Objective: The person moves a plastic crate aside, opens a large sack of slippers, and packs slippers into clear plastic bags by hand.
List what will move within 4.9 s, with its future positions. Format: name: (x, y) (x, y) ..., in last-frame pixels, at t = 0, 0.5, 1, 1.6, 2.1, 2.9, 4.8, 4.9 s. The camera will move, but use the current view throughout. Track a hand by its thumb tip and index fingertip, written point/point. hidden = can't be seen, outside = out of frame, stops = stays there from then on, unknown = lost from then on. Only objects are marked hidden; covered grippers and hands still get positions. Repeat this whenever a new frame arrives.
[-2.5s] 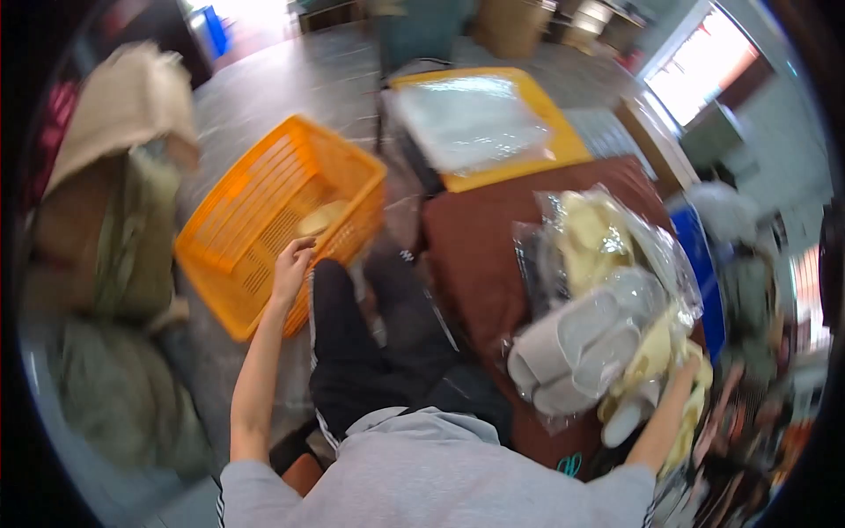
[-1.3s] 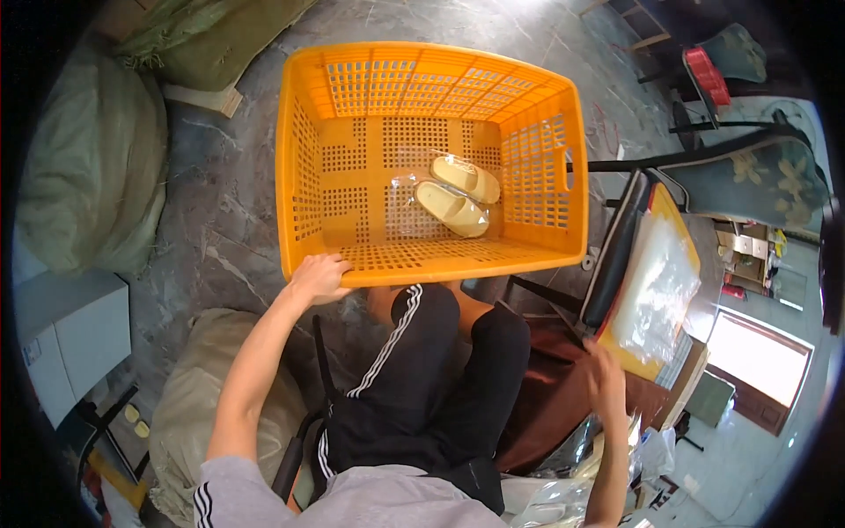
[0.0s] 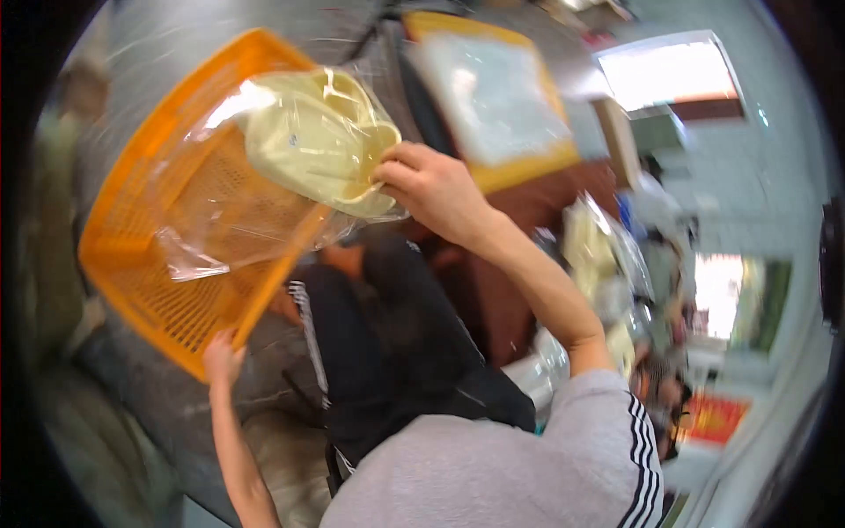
orange plastic crate: (205, 218) (248, 207) (238, 206) (242, 200) (237, 195) (211, 239) (132, 348) (130, 359)
bagged pair of yellow slippers: (321, 140) (674, 310) (648, 320) (648, 320) hidden hidden hidden hidden
bagged pair of white slippers: (539, 374) (539, 374) (539, 374) (675, 434) (636, 379) hidden hidden hidden
left hand: (243, 348)/(233, 331) (239, 321)/(227, 317) (232, 317)/(221, 310) (234, 316)/(221, 312) (235, 333)/(220, 323) (258, 330)/(236, 313) (84, 410)/(108, 431) (79, 403)/(104, 429)
right hand: (394, 192)/(390, 182) (670, 348)/(680, 338) (536, 424)/(538, 424) (637, 413)/(636, 407) (605, 359)/(615, 359) (545, 256)/(547, 240) (218, 109)/(231, 118) (204, 114)/(217, 121)

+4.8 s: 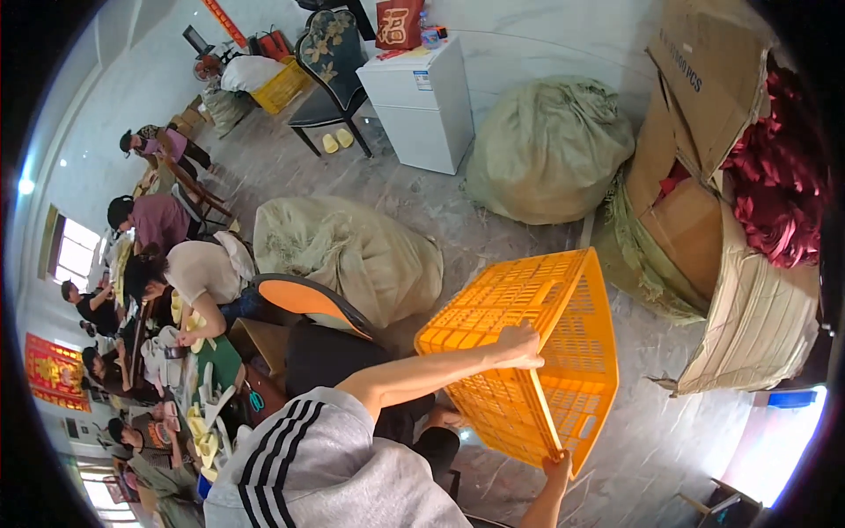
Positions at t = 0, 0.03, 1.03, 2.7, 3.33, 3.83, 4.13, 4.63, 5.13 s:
orange plastic crate: (528, 354) (526, 351) (561, 405) (305, 87) (270, 80) (239, 85) (237, 89) (216, 90) (199, 95)
left hand: (534, 360)/(522, 345) (537, 364)/(524, 347) (484, 380)/(477, 358) (379, 283)/(382, 267) (403, 237)/(405, 234) (341, 180)/(340, 184) (318, 163)/(316, 171) (257, 123)/(254, 133) (215, 143)/(215, 148)
right hand: (567, 449)/(560, 449) (569, 444)/(564, 444) (598, 461)/(595, 459) outside outside (239, 5)/(241, 13) (233, 28)/(235, 35) (219, 48)/(219, 54) (209, 56)/(210, 59)

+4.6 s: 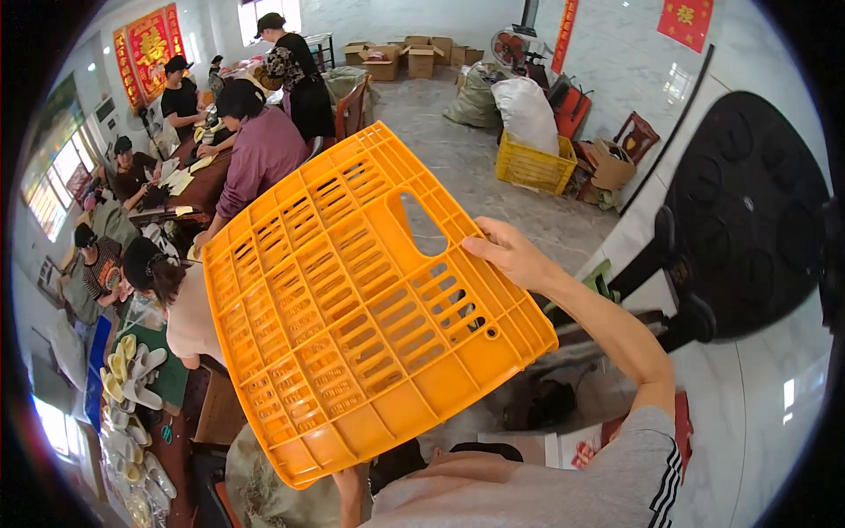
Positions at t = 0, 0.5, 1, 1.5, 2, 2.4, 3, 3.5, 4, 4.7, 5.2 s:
orange plastic crate: (367, 304) (376, 114) (432, 79) (437, 79) (444, 64) (437, 57) (452, 75) (470, 84) (464, 84) hidden hidden
left hand: (349, 449)/(341, 432) (334, 281)/(333, 276) (392, 178)/(392, 181) (412, 144)/(409, 135) (420, 124)/(416, 119) (418, 110)/(415, 111) (392, 145)/(389, 150) (439, 148)/(436, 155) (474, 160)/(470, 166) (491, 187)/(490, 195) (466, 200)/(466, 208)
right hand: (467, 243)/(457, 242) (478, 131)/(475, 136) (497, 101)/(496, 106) (493, 86)/(493, 92) (488, 77)/(488, 82) (471, 71)/(470, 75) (473, 97)/(473, 99) (493, 107)/(496, 103) (473, 116)/(466, 111) (411, 150)/(408, 155) (365, 205)/(363, 208)

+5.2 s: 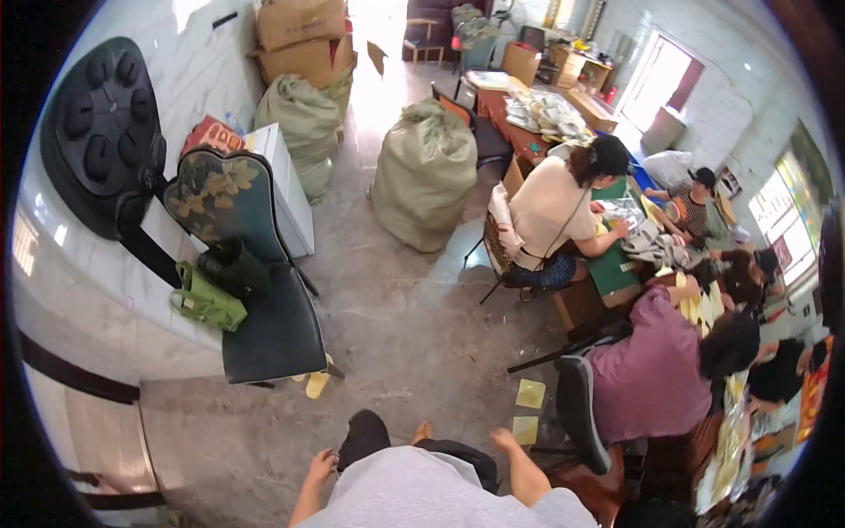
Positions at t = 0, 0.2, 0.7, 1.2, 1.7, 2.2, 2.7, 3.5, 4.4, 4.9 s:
large green woven sack of slippers: (424, 176) (424, 176) (424, 176) (424, 176) (424, 176) (427, 173) (431, 195) (403, 188) (375, 151) (384, 126)
left hand: (334, 458)/(334, 451) (335, 448)/(335, 446) (318, 275)/(318, 274) (329, 184)/(329, 186) (292, 160)/(291, 167) (317, 98)/(318, 101) (326, 96)/(326, 100) (371, 74)/(374, 77) (405, 66)/(405, 70) (444, 62)/(445, 65)
right hand: (488, 435)/(489, 435) (475, 346)/(476, 342) (475, 316)/(474, 319) (443, 217)/(442, 220) (414, 115)/(425, 118) (422, 105)/(438, 116) (417, 134)/(430, 138) (368, 124)/(368, 131) (372, 96)/(370, 99) (394, 79)/(392, 81)

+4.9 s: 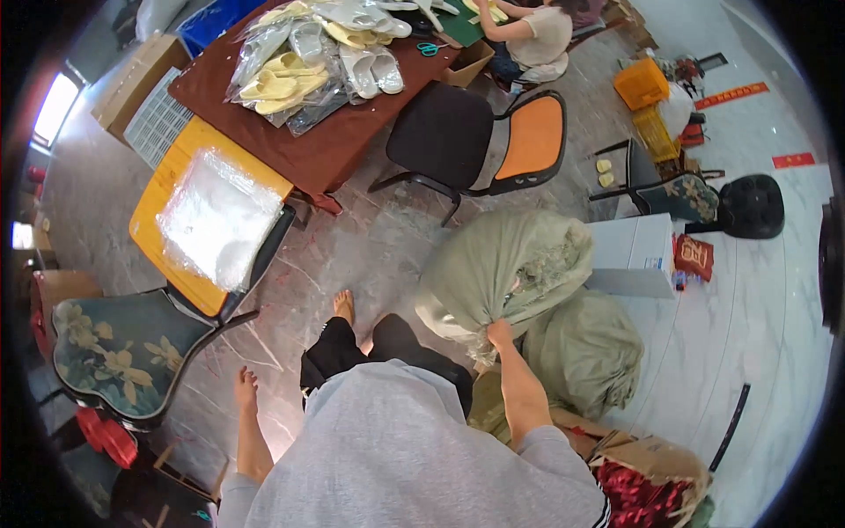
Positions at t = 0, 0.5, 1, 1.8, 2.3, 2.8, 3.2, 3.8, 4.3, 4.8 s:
large green woven sack of slippers: (502, 277) (457, 301) (413, 311) (335, 276) (317, 275) (317, 282) (328, 286) (335, 276) (336, 271) (329, 275)
left hand: (250, 370)/(248, 363) (331, 321)/(329, 311) (311, 326)/(313, 320) (219, 323)/(226, 314) (198, 291)/(203, 288) (271, 363)/(279, 350) (254, 372)/(258, 360) (260, 375)/(265, 366) (263, 357)/(266, 345) (278, 381)/(277, 370)
right hand: (492, 325)/(495, 325) (398, 359)/(399, 359) (327, 387)/(327, 385) (267, 380)/(267, 368) (333, 385)/(336, 379) (351, 403)/(363, 386) (352, 398)/(361, 379) (324, 375)/(324, 370) (423, 392)/(432, 383) (340, 364)/(332, 358)

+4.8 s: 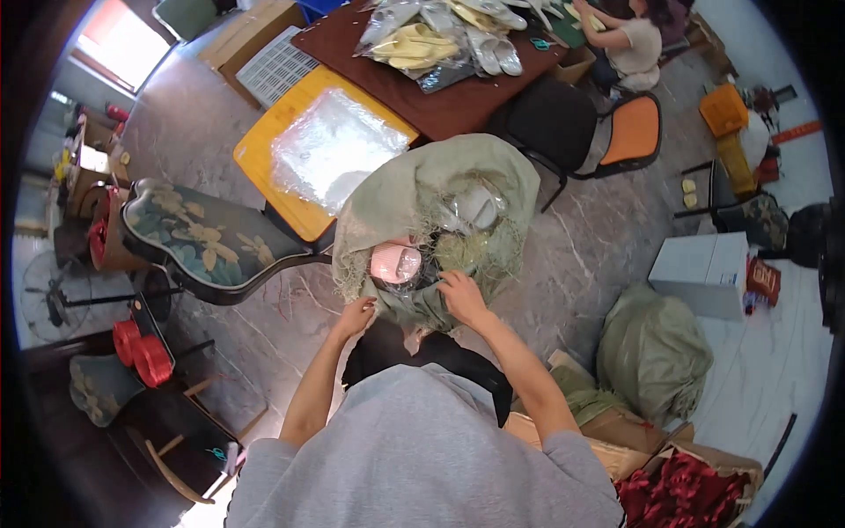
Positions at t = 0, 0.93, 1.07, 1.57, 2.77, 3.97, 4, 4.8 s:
large green woven sack of slippers: (436, 231) (444, 219) (446, 222) (447, 230) (463, 217) (462, 193) (462, 189) (456, 196)
left hand: (374, 310)/(375, 300) (442, 290)/(430, 276) (461, 275)/(445, 256) (526, 300)/(528, 293) (529, 243)/(521, 240) (566, 255)/(566, 259) (568, 254)/(567, 257) (517, 246)/(517, 249)
right hand: (449, 297)/(442, 289) (499, 259)/(501, 257) (523, 251)/(522, 250) (550, 200)/(546, 199) (534, 142)/(524, 137) (436, 90)/(434, 94) (441, 88)/(437, 89) (495, 115)/(489, 124)

